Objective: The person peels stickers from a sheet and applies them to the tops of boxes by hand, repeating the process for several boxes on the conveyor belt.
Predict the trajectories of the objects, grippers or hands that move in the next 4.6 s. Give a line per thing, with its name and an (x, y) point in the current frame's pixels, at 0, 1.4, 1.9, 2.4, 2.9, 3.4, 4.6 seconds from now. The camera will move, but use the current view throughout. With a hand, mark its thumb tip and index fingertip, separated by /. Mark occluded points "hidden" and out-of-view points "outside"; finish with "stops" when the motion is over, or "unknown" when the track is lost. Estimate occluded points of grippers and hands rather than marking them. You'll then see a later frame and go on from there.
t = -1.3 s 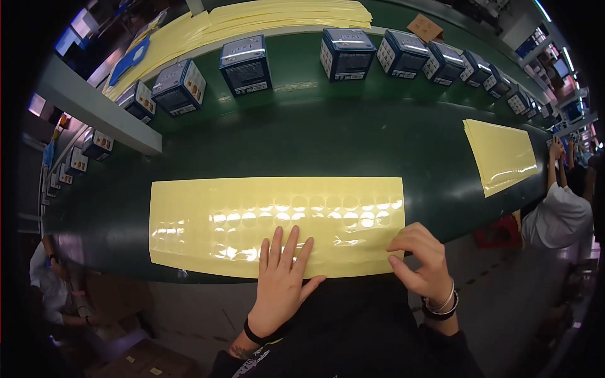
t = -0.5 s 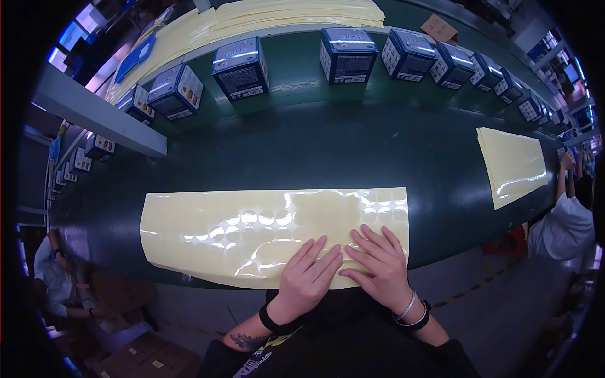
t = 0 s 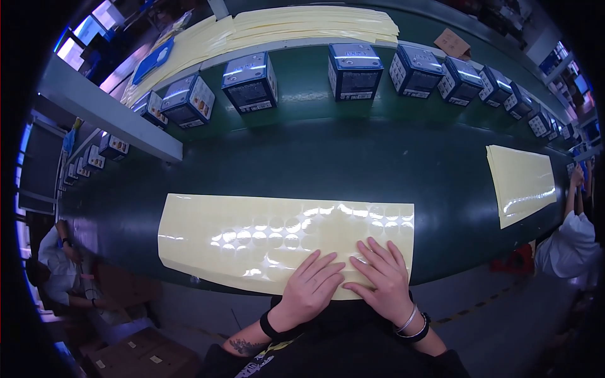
yellow sticker sheet: (288, 246) (319, 236) (319, 236) (321, 242) (324, 239) (333, 238) (349, 233)
left hand: (336, 279)/(339, 275) (351, 71)/(345, 64) (337, 74)/(343, 58) (335, 271)/(340, 252) (339, 269)/(343, 263) (343, 269)/(350, 265) (404, 75)/(398, 67)
right hand: (346, 286)/(352, 261) (357, 82)/(352, 65) (358, 79)/(353, 67) (351, 283)/(356, 252) (351, 272)/(356, 257) (359, 268)/(363, 256) (414, 82)/(417, 64)

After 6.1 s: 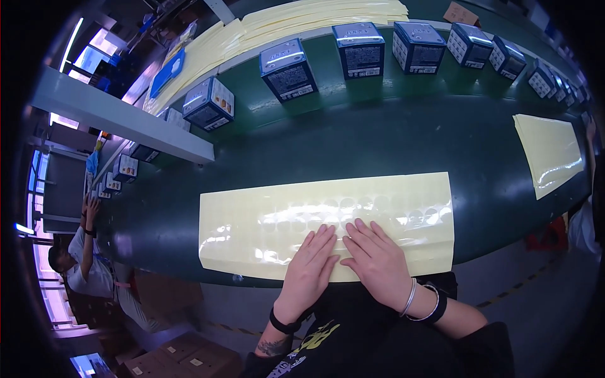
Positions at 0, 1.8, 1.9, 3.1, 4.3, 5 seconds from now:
yellow sticker sheet: (326, 228) (347, 216) (347, 216) (347, 216) (374, 222) (384, 225)
left hand: (336, 257)/(339, 239) (401, 94)/(398, 82) (405, 82)/(402, 72) (409, 51)/(413, 37) (389, 245)/(391, 225) (398, 245)/(401, 232)
right hand: (348, 263)/(348, 241) (476, 191)/(474, 156) (474, 155)/(471, 122) (418, 59)/(415, 39) (405, 247)/(403, 230) (412, 244)/(414, 232)

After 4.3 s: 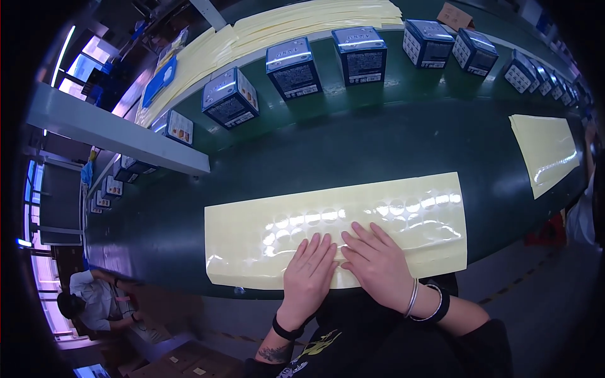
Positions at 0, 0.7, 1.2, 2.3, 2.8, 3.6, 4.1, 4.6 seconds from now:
yellow sticker sheet: (336, 234) (343, 238) (349, 231) (410, 218) (410, 218) (410, 218) (407, 218) (405, 222)
left hand: (334, 262)/(334, 243) (343, 263)/(343, 251) (343, 267)/(344, 261) (428, 52)/(423, 47) (428, 44)/(426, 40) (386, 235)/(388, 197) (399, 251)/(397, 230) (409, 248)/(411, 240)
right hand: (349, 266)/(345, 249) (355, 263)/(357, 251) (362, 267)/(362, 246) (431, 53)/(429, 36) (432, 54)/(429, 36) (447, 67)/(440, 36) (427, 253)/(425, 218) (423, 250)/(423, 227)

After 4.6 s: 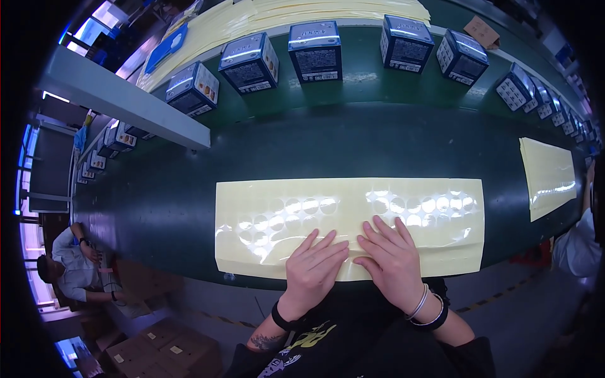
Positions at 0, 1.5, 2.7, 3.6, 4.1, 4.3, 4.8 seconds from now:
yellow sticker sheet: (350, 228) (378, 215) (378, 215) (397, 225) (398, 224) (399, 222) (402, 218)
left hand: (342, 256)/(344, 249) (454, 59)/(449, 51) (337, 261)/(335, 228) (400, 254)/(402, 240) (404, 249)/(407, 242) (406, 250)/(410, 245) (410, 251)/(414, 241)
right hand: (358, 261)/(360, 237) (450, 67)/(455, 46) (477, 154)/(478, 116) (410, 257)/(415, 234) (417, 248)/(420, 238) (420, 249)/(423, 238) (536, 189)/(541, 165)

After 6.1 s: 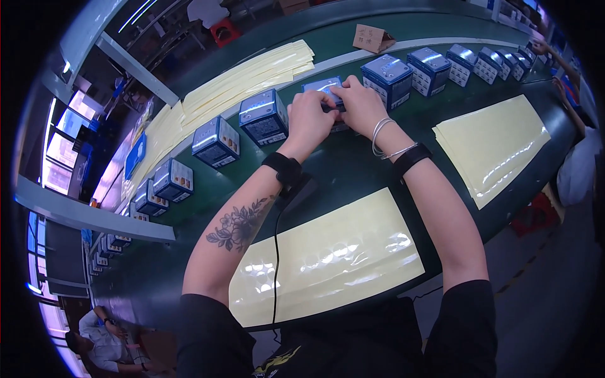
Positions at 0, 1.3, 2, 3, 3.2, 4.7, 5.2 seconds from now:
yellow sticker sheet: (326, 262) (326, 262) (334, 267) (352, 249) (352, 249) (352, 249) (343, 252)
blue product box: (387, 81) (387, 81) (387, 81) (375, 89) (375, 87) (326, 105) (326, 105)
blue product box: (428, 72) (428, 72) (428, 72) (428, 72) (428, 72) (382, 85) (379, 86)
left hand: (334, 113)/(328, 107) (262, 305)/(257, 285) (293, 302)/(291, 292) (338, 146)/(333, 135) (371, 109)/(366, 101) (315, 241)/(315, 201) (311, 292)/(303, 275)
right hand: (343, 117)/(335, 90) (311, 217)/(289, 178) (309, 300)/(300, 282) (392, 96)/(382, 74) (388, 95)/(380, 76) (378, 99)/(370, 77) (324, 292)/(308, 272)

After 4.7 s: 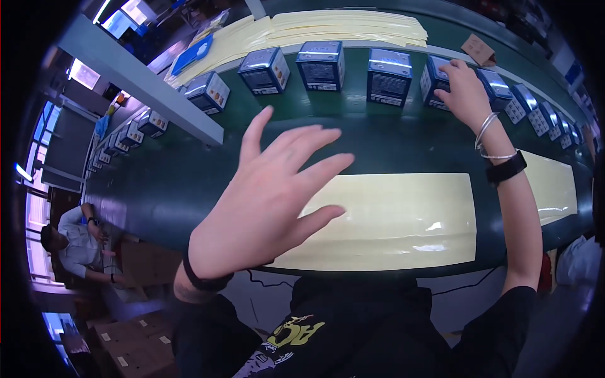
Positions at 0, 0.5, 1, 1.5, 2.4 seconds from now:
yellow sticker sheet: (359, 221) (345, 224) (352, 228) (358, 228) (387, 224)
left hand: (331, 198)/(348, 157) (299, 251)/(299, 231) (305, 252)/(304, 244) (310, 255)/(310, 247) (302, 235)/(302, 224)
right hand: (436, 93)/(435, 70) (312, 256)/(304, 230) (317, 258)/(313, 239) (321, 257)/(321, 243) (355, 234)/(340, 193)

